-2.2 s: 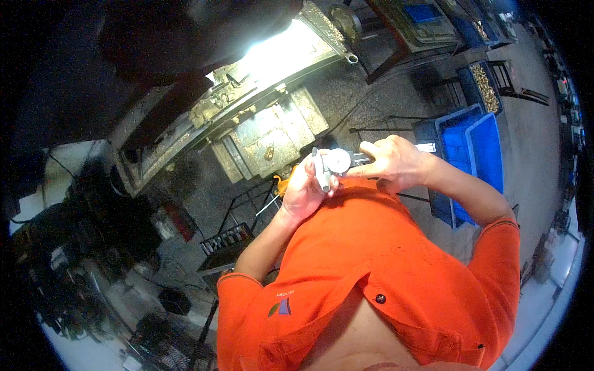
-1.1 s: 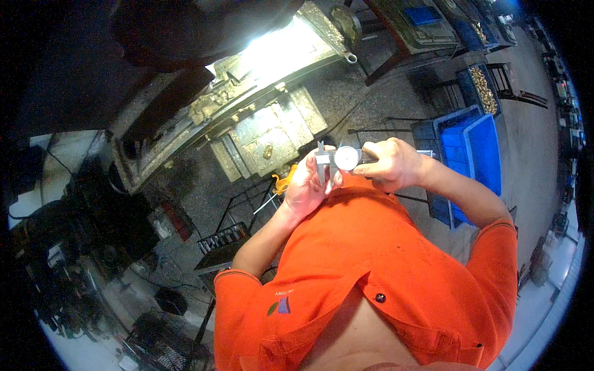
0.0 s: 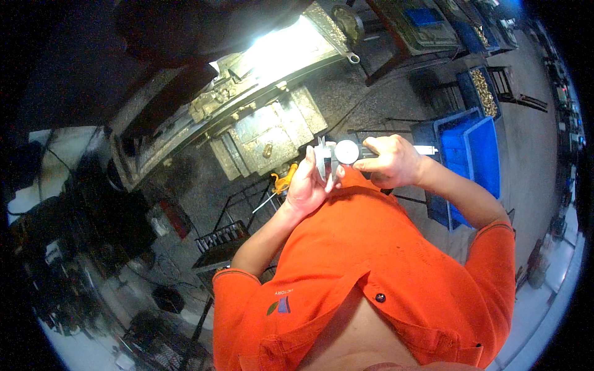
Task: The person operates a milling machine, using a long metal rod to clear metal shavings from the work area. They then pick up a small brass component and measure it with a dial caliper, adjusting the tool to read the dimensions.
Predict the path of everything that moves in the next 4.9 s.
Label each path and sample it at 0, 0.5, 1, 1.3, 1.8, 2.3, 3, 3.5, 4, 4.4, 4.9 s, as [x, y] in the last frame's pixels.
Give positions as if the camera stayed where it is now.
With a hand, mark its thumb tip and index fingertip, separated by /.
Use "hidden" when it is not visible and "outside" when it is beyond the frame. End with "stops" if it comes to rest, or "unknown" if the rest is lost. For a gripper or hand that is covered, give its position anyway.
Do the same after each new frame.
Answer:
metal dial caliper: [362, 152] [362, 143] [361, 141] [363, 142] [362, 143] [369, 140] [366, 147] [368, 144] [362, 148] [364, 151] [369, 152]
left hand: [308, 148]/[333, 150] [324, 153]/[346, 155] [312, 139]/[315, 127] [309, 138]/[318, 130] [311, 143]/[321, 135] [319, 152]/[316, 131] [327, 142]/[317, 122] [314, 143]/[327, 134] [305, 153]/[336, 139] [312, 156]/[334, 139] [319, 156]/[340, 143]
right hand: [375, 176]/[355, 166] [372, 169]/[358, 155] [370, 166]/[356, 153] [370, 167]/[357, 154] [369, 168]/[356, 156] [375, 166]/[361, 154] [370, 172]/[358, 158] [374, 168]/[361, 156] [376, 176]/[352, 165] [377, 179]/[350, 166] [380, 178]/[359, 164]

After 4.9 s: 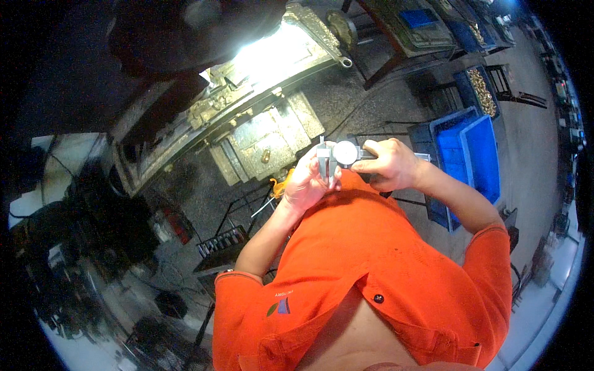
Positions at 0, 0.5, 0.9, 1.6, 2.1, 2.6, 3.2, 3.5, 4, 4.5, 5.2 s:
metal dial caliper: [362, 154] [367, 154] [370, 152] [372, 141] [374, 156] [362, 152] stops
left hand: [312, 160]/[333, 147] [317, 158]/[333, 143] [319, 149]/[337, 148] [347, 175]/[351, 155] [329, 149]/[324, 124] [320, 149]/[316, 131] [314, 152]/[307, 132] [312, 152]/[306, 133] [314, 154]/[304, 132] [336, 154]/[314, 120] [319, 140]/[315, 111]
right hand: [374, 180]/[352, 167] [377, 182]/[352, 167] [376, 178]/[363, 165] [378, 169]/[365, 158] [381, 180]/[370, 170] [370, 178]/[354, 165] [376, 182]/[362, 168] stops

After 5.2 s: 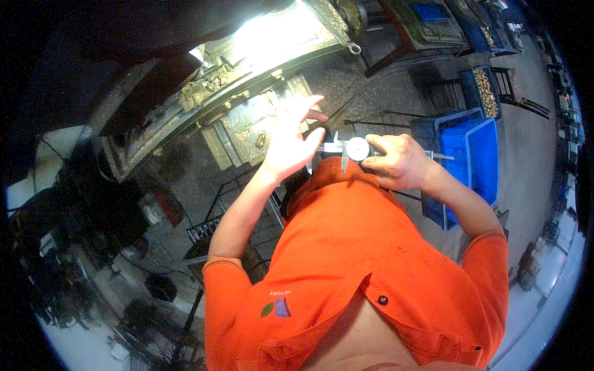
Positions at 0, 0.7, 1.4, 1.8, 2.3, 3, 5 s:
metal dial caliper: [364, 149] [359, 155] [359, 152] [357, 152] [352, 153] [354, 148] [355, 146]
left hand: [322, 130]/[320, 98] [335, 140]/[327, 111] [306, 143]/[305, 122] [290, 116]/[293, 108] [303, 119]/[319, 116] [299, 111]/[322, 112] [296, 142]/[322, 143]
right hand: [378, 176]/[368, 163] [374, 181]/[362, 167] [373, 179]/[364, 165] [375, 179]/[362, 165] [360, 178]/[352, 167] [346, 175]/[342, 167] [367, 173]/[341, 160]

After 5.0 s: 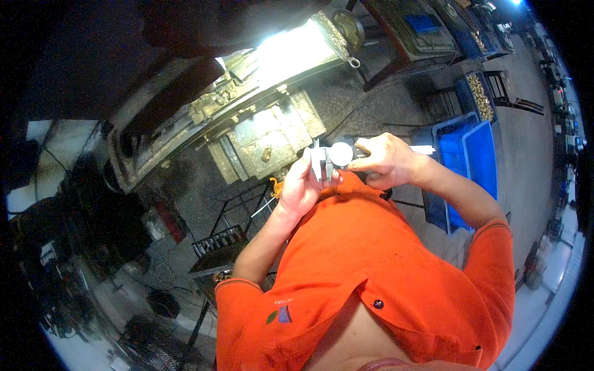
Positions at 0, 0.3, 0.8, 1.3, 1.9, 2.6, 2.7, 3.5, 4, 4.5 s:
left hand: [303, 152]/[328, 152] [305, 152]/[328, 148] [306, 153]/[334, 155] [321, 158]/[343, 160] [315, 143]/[315, 130] [313, 147]/[327, 145] [313, 150]/[327, 147] [316, 145]/[323, 131] [317, 148]/[319, 130] [318, 153]/[316, 137]
right hand: [371, 178]/[346, 167] [373, 179]/[344, 168] [373, 177]/[355, 168] [368, 173]/[355, 162] [370, 174]/[357, 163] [369, 174]/[358, 165] [369, 173]/[357, 163] [372, 180]/[357, 172] [372, 180]/[356, 172] [368, 179]/[354, 168]

